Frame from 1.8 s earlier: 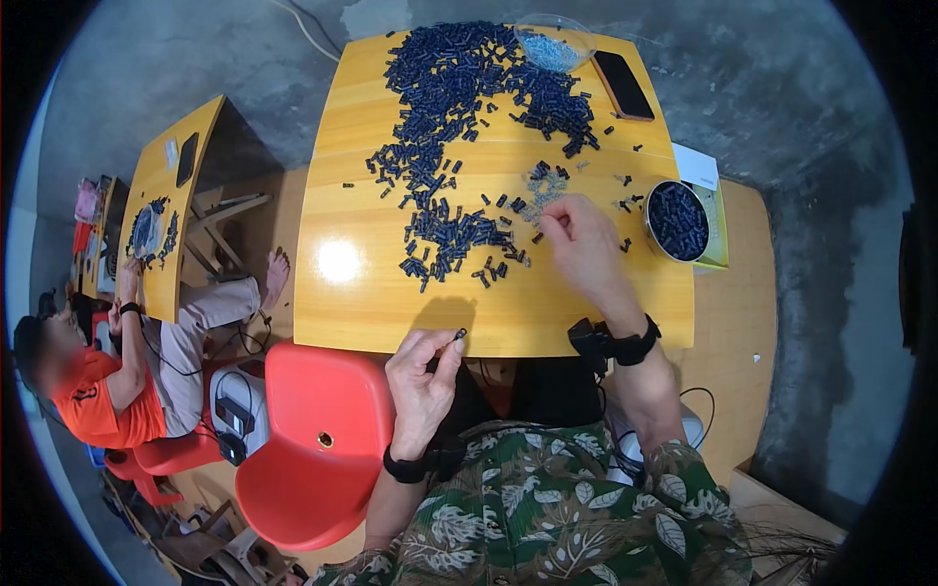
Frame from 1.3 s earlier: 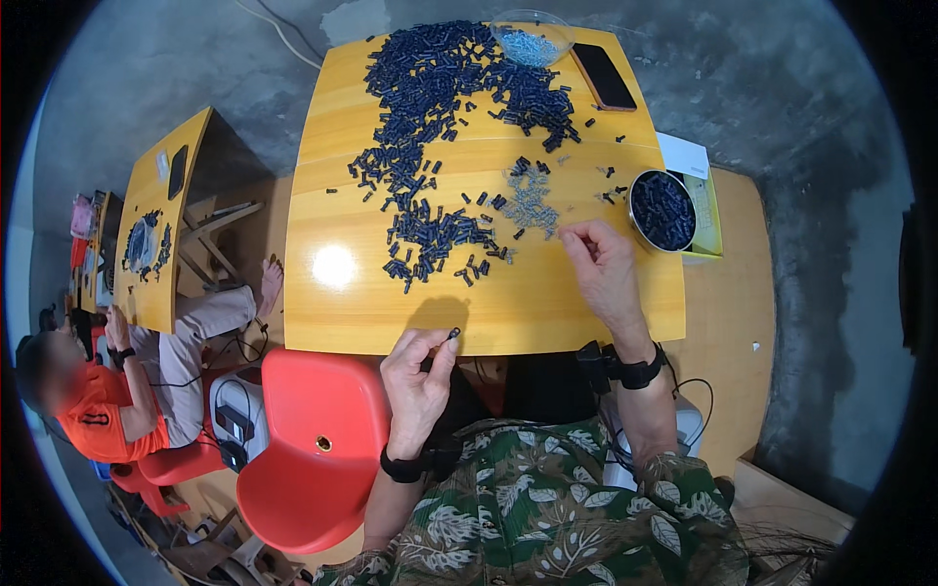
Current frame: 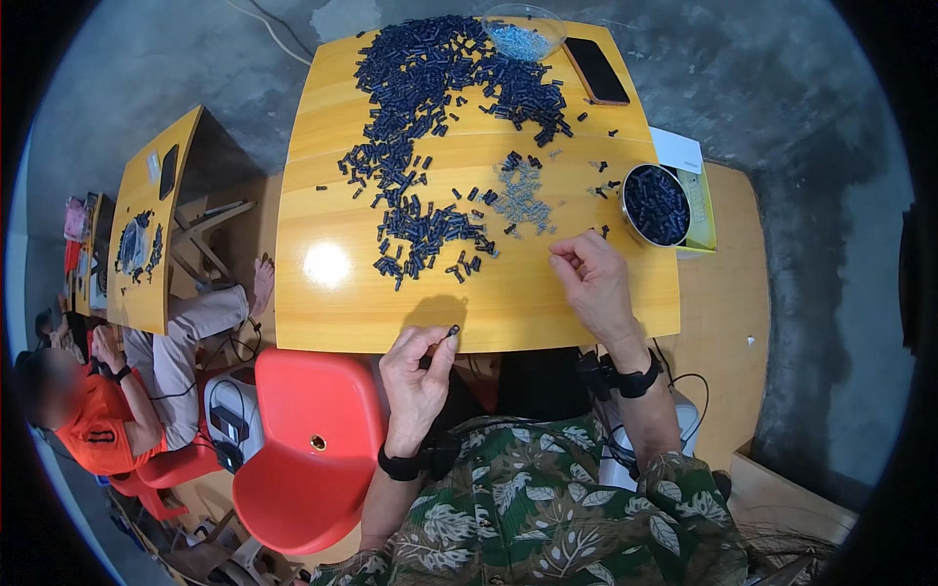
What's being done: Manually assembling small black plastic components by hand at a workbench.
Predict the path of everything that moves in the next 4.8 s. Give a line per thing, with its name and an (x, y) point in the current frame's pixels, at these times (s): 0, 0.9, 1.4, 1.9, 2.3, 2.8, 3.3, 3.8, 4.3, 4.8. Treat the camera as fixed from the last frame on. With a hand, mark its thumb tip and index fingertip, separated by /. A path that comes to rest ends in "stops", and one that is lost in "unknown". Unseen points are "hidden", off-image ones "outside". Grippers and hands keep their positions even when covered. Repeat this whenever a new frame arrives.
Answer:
small metal spring: hidden hidden hidden hidden hidden hidden hidden hidden (533, 234) (534, 260)
right hand: (558, 258)/(557, 252) (538, 233)/(544, 233) (563, 249)/(566, 250) (545, 266)/(551, 264) (552, 266)/(555, 263) (546, 242)/(553, 240) (557, 236)/(562, 234) (557, 235)/(558, 234) (550, 251)/(547, 248) (544, 260)/(532, 251)

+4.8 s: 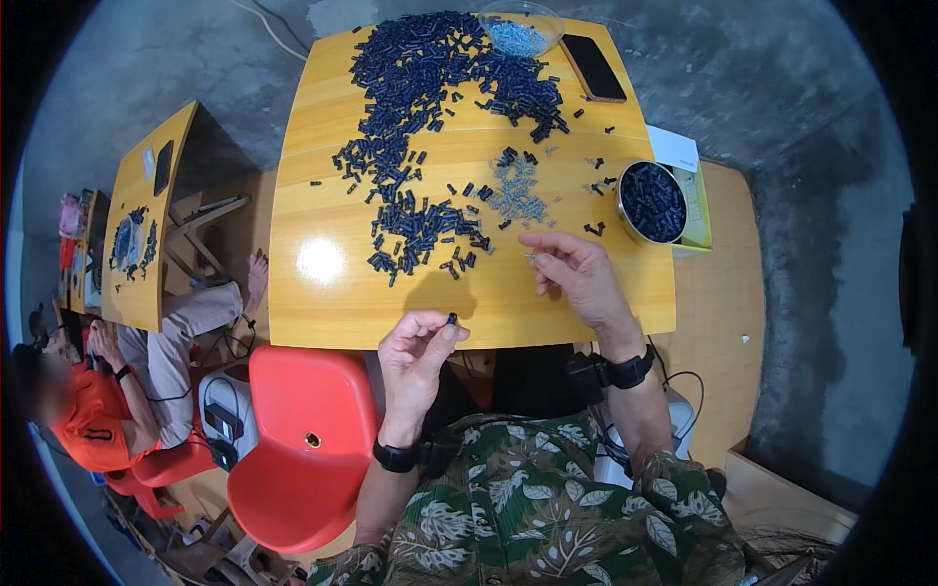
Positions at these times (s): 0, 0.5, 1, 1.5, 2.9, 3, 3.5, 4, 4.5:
black plastic sleeve: (451, 319) (463, 327) (444, 317) (440, 313) (420, 336) (420, 336) (421, 335) hidden hidden
small metal spring: (529, 256) (495, 293) (460, 307) (454, 304) (457, 307) (457, 309) (460, 310) (458, 315) (463, 317)
left hand: (452, 329)/(450, 323) (462, 333)/(461, 319) (437, 322)/(437, 318) (432, 308)/(439, 291) (442, 309)/(445, 309) (443, 311)/(444, 308) (444, 310)/(448, 309) (443, 310)/(450, 323) (447, 309)/(456, 327)
right hand: (538, 257)/(526, 248) (503, 296)/(497, 285) (471, 310)/(464, 301) (466, 308)/(460, 304) (469, 310)/(476, 304) (469, 310)/(476, 306) (470, 314)/(478, 304) (476, 322)/(476, 320) (474, 320)/(481, 312)

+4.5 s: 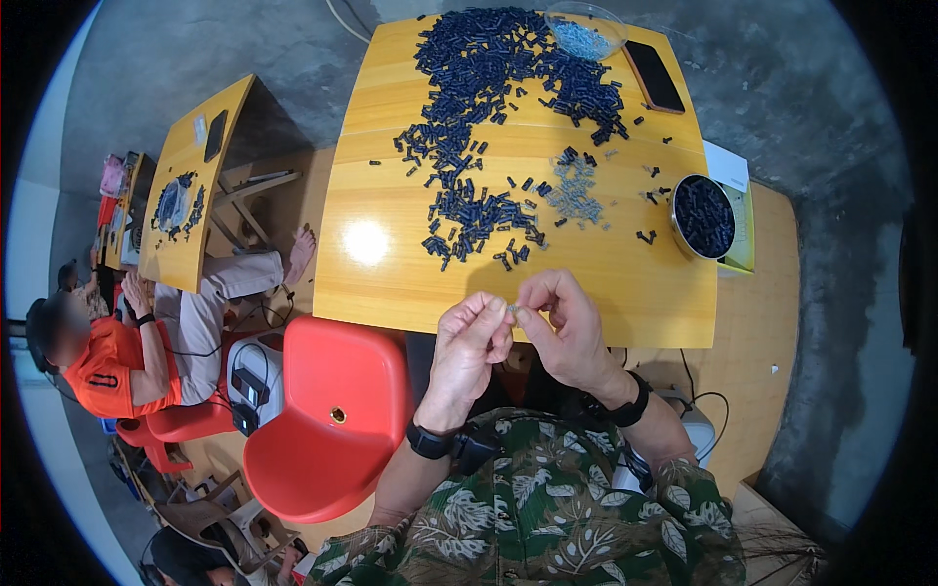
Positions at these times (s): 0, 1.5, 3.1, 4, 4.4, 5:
left hand: (497, 299)/(503, 317) (508, 309)/(510, 309) (504, 310)/(506, 312) (507, 319)/(506, 321) stops

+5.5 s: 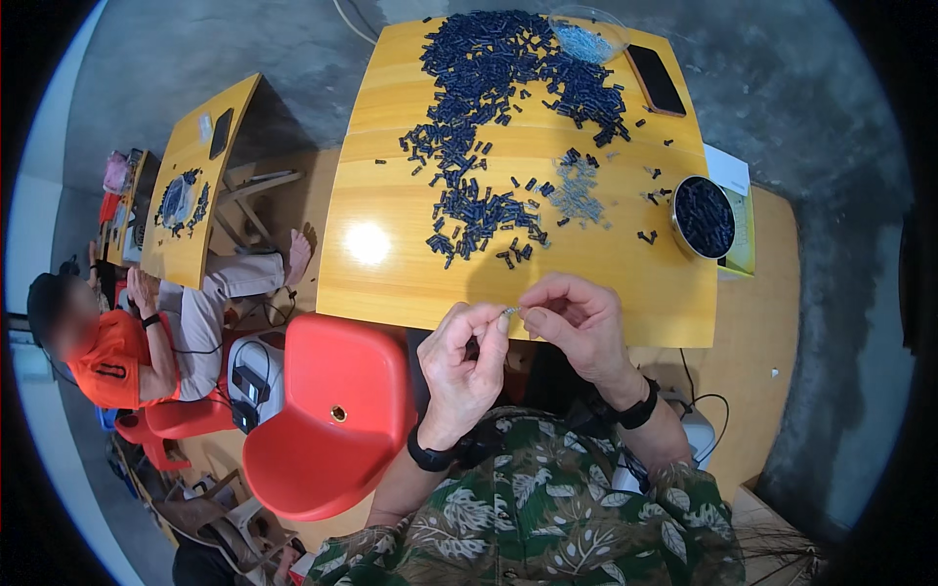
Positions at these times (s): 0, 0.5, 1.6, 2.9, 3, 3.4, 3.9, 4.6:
black plastic sleeve: hidden (468, 348) hidden hidden hidden (469, 315) (482, 325) (486, 323)
small metal spring: hidden hidden hidden hidden hidden (589, 259) (522, 318) (497, 320)
left hand: (502, 317)/(501, 312) (505, 320)/(502, 307) (479, 302)/(484, 293) (456, 307)/(463, 297) (454, 305)/(461, 295) (468, 317)/(472, 295) (480, 332)/(475, 304) (485, 332)/(489, 316)
right hand: (530, 316)/(525, 303) (522, 319)/(523, 311) (618, 243)/(621, 240) (624, 222)/(624, 222) (621, 222)/(622, 224) (597, 263)/(594, 257) (536, 317)/(524, 305) (509, 319)/(500, 307)

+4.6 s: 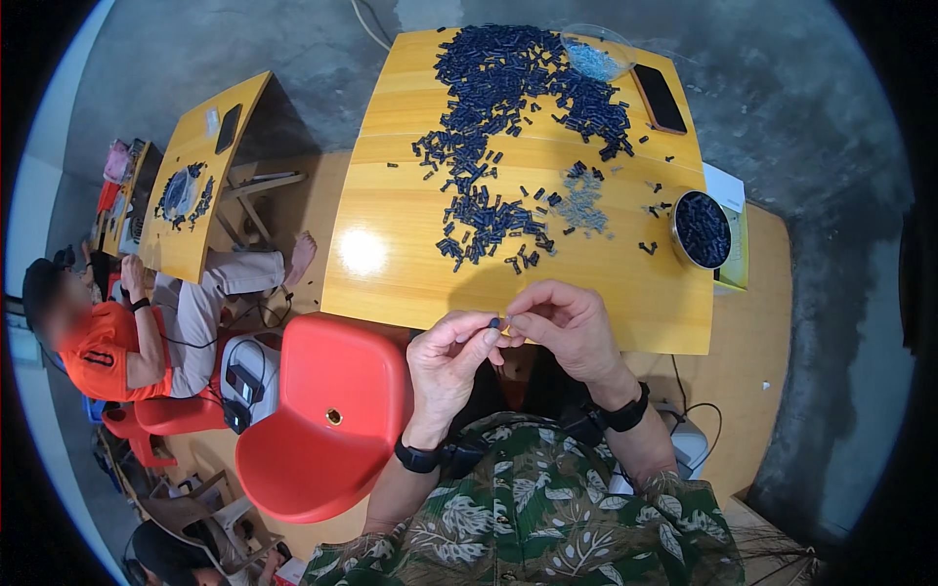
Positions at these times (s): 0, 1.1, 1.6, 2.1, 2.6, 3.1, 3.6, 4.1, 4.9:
right hand: (519, 319)/(510, 308) (523, 325)/(518, 317) (524, 324)/(517, 313) (523, 324)/(521, 314) (519, 327)/(516, 318) (513, 327)/(511, 318) (519, 319)/(513, 314) (527, 325)/(518, 316) (527, 334)/(529, 325)

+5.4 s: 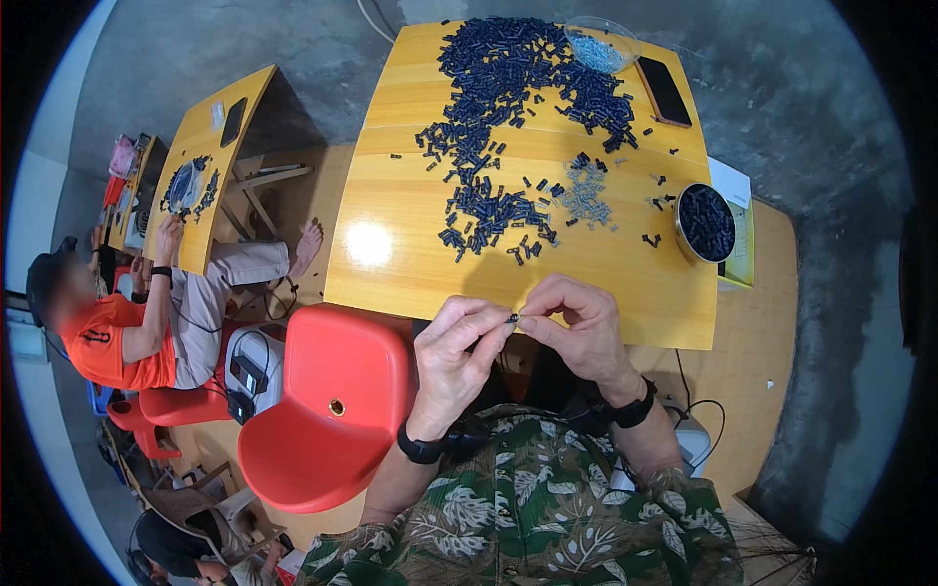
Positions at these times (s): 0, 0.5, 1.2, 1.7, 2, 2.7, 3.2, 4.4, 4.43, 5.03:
small black plastic pin: hidden hidden hidden (518, 260) (519, 258) (530, 317) (532, 331) (519, 324) stops
right hand: (524, 321)/(528, 315) (523, 332)/(521, 320) (526, 329)/(524, 326) (527, 286)/(529, 282) (520, 270)/(524, 264) (543, 316)/(538, 308) (542, 329)/(535, 327) (528, 320)/(520, 318) stops

